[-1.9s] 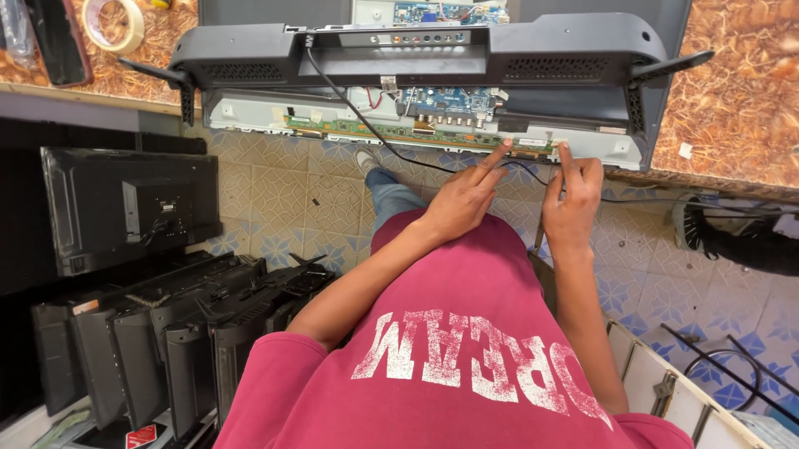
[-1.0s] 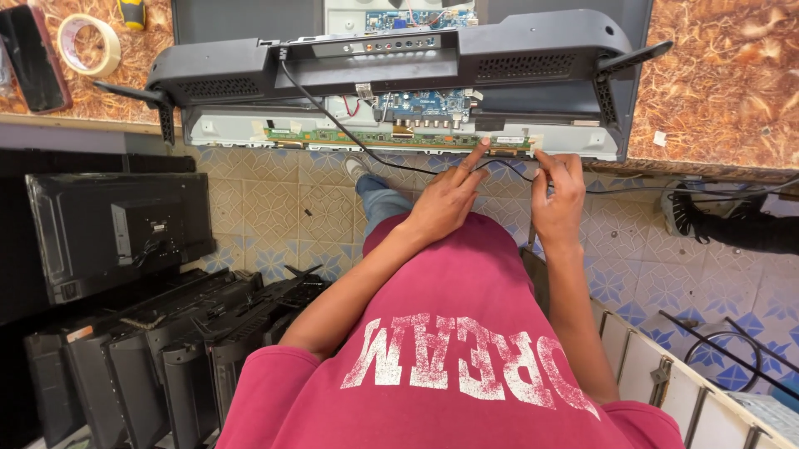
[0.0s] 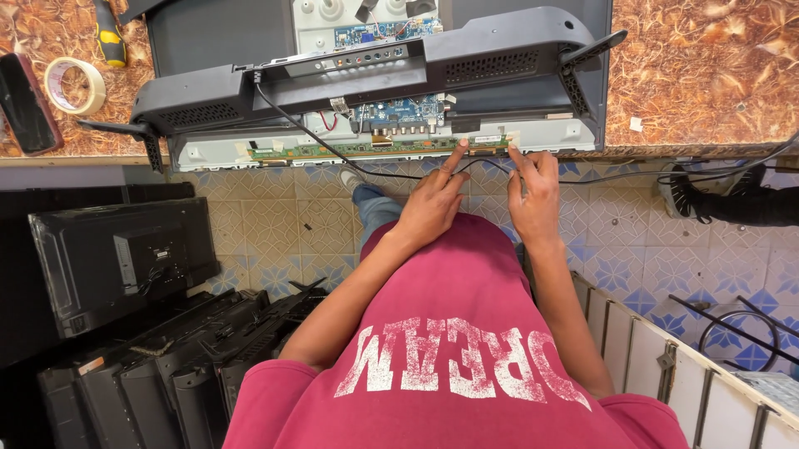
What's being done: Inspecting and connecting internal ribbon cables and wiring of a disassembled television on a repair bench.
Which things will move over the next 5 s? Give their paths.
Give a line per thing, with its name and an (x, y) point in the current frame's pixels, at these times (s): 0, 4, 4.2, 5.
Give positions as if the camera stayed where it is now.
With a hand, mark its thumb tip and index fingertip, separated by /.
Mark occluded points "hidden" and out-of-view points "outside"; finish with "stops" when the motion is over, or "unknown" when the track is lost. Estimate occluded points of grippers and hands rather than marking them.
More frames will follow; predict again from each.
left hand: (460, 196)/(468, 178) (399, 258)/(397, 256) (359, 234)/(348, 224) (311, 177)/(304, 120)

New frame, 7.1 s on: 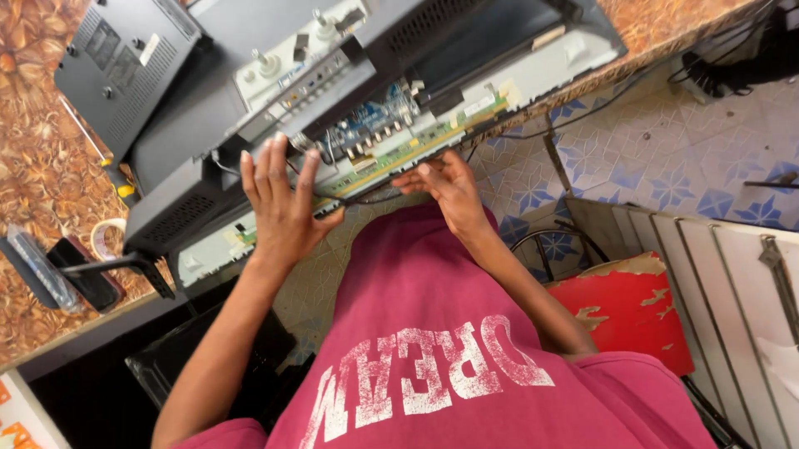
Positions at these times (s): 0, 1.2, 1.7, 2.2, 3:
open flat-screen television: (312, 62) (262, 197) (212, 183) (290, 96) (322, 83)
right hand: (420, 170)/(421, 166) (415, 181)/(402, 174) (413, 175)/(395, 172) (394, 178)/(384, 171) (399, 169)/(395, 168)

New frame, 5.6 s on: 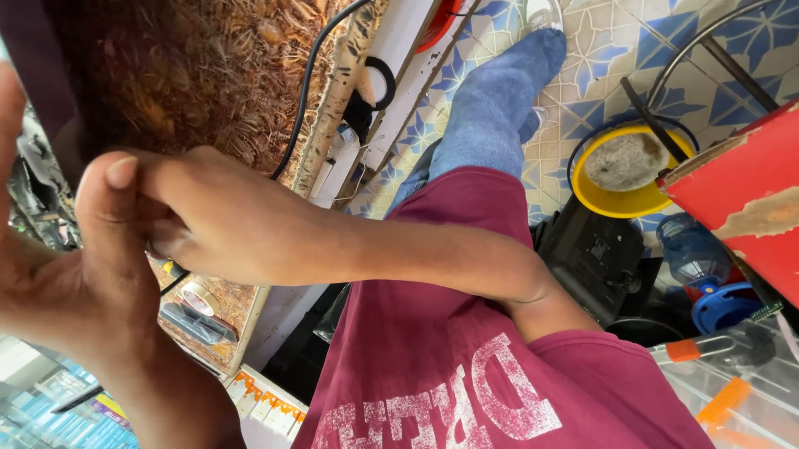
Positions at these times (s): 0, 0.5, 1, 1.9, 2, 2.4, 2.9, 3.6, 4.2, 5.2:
open flat-screen television: (37, 137) (55, 126) (38, 99) (57, 94) (65, 90) (137, 115) (181, 79) (208, 85) (214, 64) (128, 99)
dark grey TV speaker cover with stand legs: (67, 209) (67, 209) (67, 209) (67, 209) (67, 209) (67, 209) (67, 209) (67, 209) (67, 209) (96, 238)
left hand: (107, 137)/(3, 102) (105, 129)/(30, 100) (135, 146)/(33, 102) (133, 137)/(49, 96) (147, 146)/(57, 97) (207, 302)/(199, 262) (337, 252)/(350, 243) (363, 203)/(376, 192) (363, 204)/(372, 191) (232, 286)/(155, 271)
right hand: (151, 230)/(143, 218) (170, 228)/(141, 203) (171, 223)/(174, 220) (181, 218)/(182, 216) (178, 222)/(179, 218) (206, 225)/(213, 209) (326, 182)/(324, 173) (354, 160)/(367, 153) (360, 150)/(366, 148) outside

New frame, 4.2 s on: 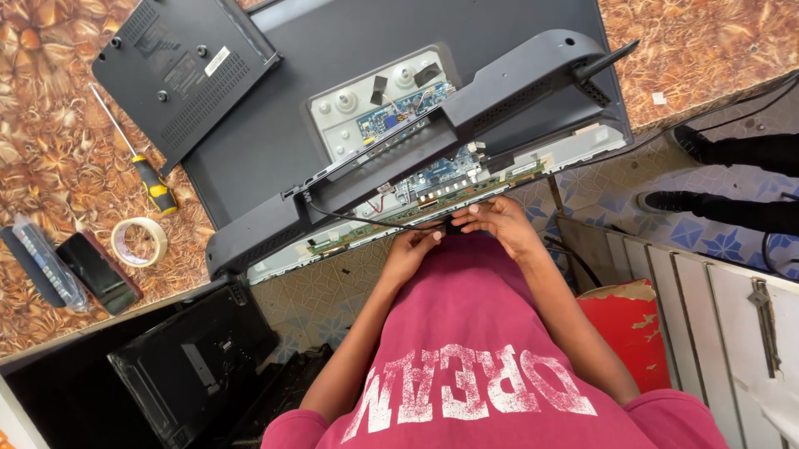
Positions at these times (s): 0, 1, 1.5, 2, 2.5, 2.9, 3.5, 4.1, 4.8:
dark grey TV speaker cover with stand legs: (390, 156) (392, 163) (392, 159) (400, 165) (417, 192) (423, 202) (408, 165) (399, 157) (401, 152)
left hand: (438, 237)/(441, 233) (316, 241)/(270, 193) (312, 236)/(279, 191) (309, 243)/(276, 197) (324, 258)/(292, 215) (331, 265)/(301, 223) (313, 235)/(282, 189) (303, 226)/(276, 180) (306, 220)/(279, 179)
right hand: (470, 208)/(464, 208) (603, 122)/(613, 112) (584, 101)/(607, 92) (609, 104)/(619, 87) (619, 154)/(631, 144) (621, 169)/(629, 155) (618, 122)/(625, 110) (603, 118)/(609, 109) (607, 129)/(614, 108)

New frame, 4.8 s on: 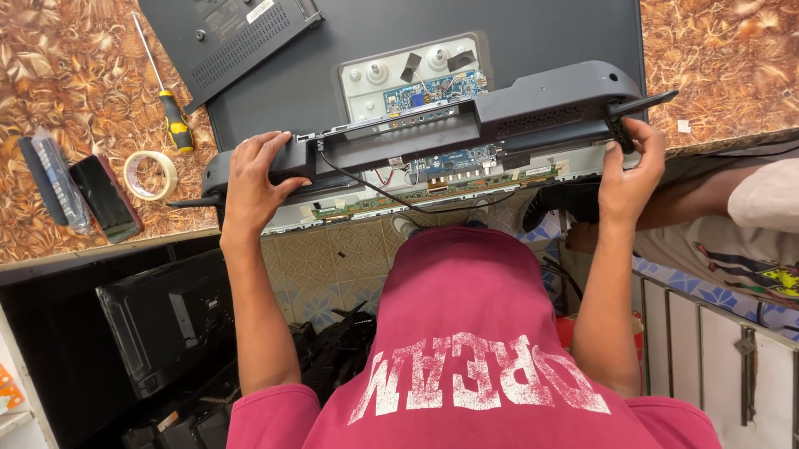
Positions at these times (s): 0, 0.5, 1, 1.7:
left hand: (307, 182)/(288, 136) (412, 193)/(400, 190) (407, 184)/(403, 186) (394, 182)/(389, 183)
right hand: (616, 143)/(625, 123) (639, 150)/(643, 135) (636, 148)/(640, 132) (647, 162)/(649, 150)

